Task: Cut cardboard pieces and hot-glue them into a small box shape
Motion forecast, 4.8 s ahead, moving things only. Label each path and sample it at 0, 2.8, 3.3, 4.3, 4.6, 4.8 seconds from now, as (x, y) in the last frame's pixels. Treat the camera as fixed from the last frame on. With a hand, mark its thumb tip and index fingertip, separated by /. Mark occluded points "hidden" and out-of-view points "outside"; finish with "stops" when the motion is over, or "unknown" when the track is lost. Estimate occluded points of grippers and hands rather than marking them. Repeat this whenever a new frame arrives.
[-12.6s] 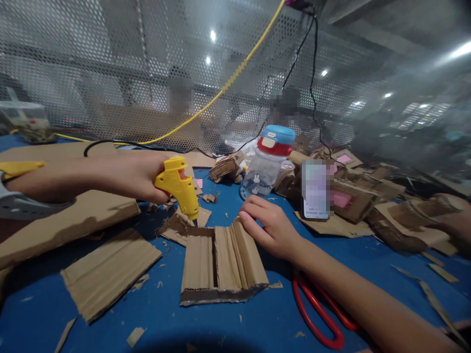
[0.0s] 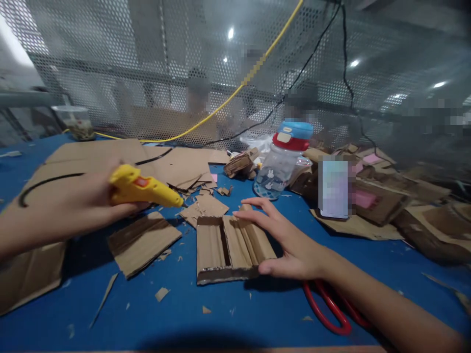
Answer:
flat rectangular cardboard panel: (144, 242) (177, 249) (193, 241) (199, 248) stops
right hand: (253, 282)/(233, 216) (250, 281)/(234, 207) (250, 286)/(233, 209) stops

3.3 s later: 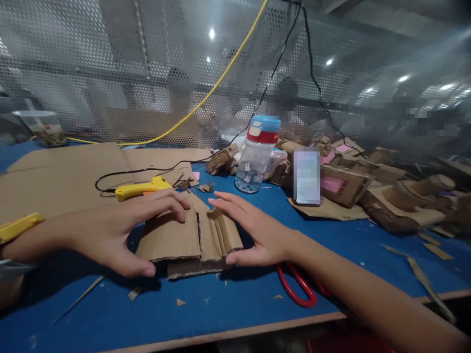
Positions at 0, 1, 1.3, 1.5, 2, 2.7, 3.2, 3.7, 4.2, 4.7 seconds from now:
left hand: (154, 266)/(182, 225) (159, 279)/(189, 228) unknown

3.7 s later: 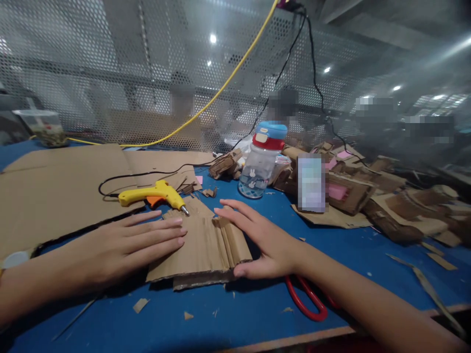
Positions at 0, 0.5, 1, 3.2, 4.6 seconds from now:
flat rectangular cardboard panel: (180, 251) (179, 251) (179, 252) hidden (167, 263)
partly built cardboard box: (220, 249) (220, 249) (219, 249) (203, 270) (210, 262)
left hand: (139, 245)/(184, 242) (149, 245)/(194, 244) (154, 249)/(199, 246) unknown
right hand: (230, 285)/(213, 213) (230, 285)/(212, 213) (228, 286)/(211, 214) (176, 282)/(196, 248) (175, 263)/(202, 242)

